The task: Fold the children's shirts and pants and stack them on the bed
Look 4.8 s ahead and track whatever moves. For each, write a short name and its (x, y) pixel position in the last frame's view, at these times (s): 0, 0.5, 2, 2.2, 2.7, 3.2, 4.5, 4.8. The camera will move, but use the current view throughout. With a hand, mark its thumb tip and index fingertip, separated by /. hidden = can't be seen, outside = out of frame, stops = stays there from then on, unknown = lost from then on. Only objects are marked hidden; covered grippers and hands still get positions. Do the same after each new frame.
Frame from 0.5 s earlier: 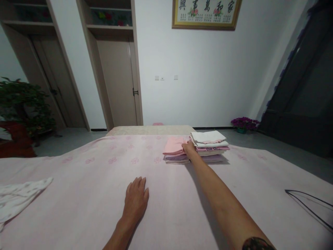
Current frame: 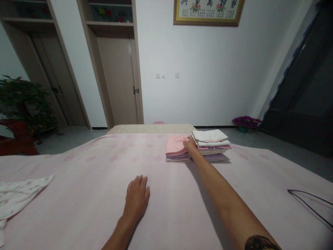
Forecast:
white patterned children's pants: (18, 195) (18, 195) (18, 195) (18, 195) outside (112, 192) (177, 207) (173, 206)
left hand: (145, 187)/(146, 178) (146, 187)/(146, 178) (92, 189)/(89, 181) (44, 204)/(43, 196) (31, 199)/(30, 200) (138, 216)/(146, 195) (124, 186)/(122, 188) (126, 196)/(122, 196)
right hand: (184, 143)/(186, 137) (174, 146)/(174, 138) (189, 189)/(188, 180) (189, 189)/(188, 180) (189, 188)/(187, 180) (190, 188)/(187, 180) (225, 176)/(223, 180) (209, 182)/(210, 181)

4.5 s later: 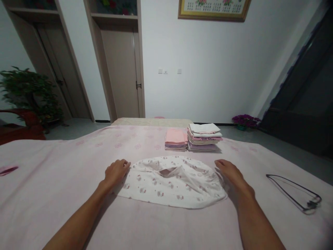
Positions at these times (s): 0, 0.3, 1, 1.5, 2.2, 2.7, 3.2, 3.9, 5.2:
white patterned children's pants: (172, 183) (169, 182) (169, 177) (172, 179) (172, 191) (171, 187) (170, 188) (170, 187) (173, 188)
left hand: (129, 164)/(127, 166) (131, 172)/(127, 172) (124, 144)/(125, 140) (120, 169)/(118, 170) (115, 163)/(111, 165) (140, 155)/(137, 148) (130, 156)/(134, 149) (118, 152)/(119, 154) (131, 151)/(130, 149)
right hand: (213, 161)/(212, 164) (200, 166)/(201, 166) (206, 161)/(205, 163) (206, 174)/(204, 163) (210, 165)/(211, 162) (205, 164)/(207, 161) (205, 164)/(206, 161) (205, 163)/(206, 161) (206, 162)/(209, 162)

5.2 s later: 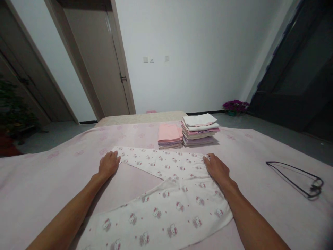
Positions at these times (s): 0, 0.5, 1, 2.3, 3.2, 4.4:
white patterned children's pants: (172, 190) (168, 191) (170, 196) (177, 193) (163, 211) (163, 211)
left hand: (119, 157)/(118, 154) (113, 177)/(115, 170) (87, 223)/(80, 227) (155, 177)/(155, 179) (143, 183)/(145, 179) (147, 244)/(156, 213)
right hand: (206, 157)/(208, 157) (207, 164)/(209, 163) (216, 182)/(218, 178) (205, 155)/(206, 155) (174, 210)/(167, 189) (174, 212)/(172, 187)

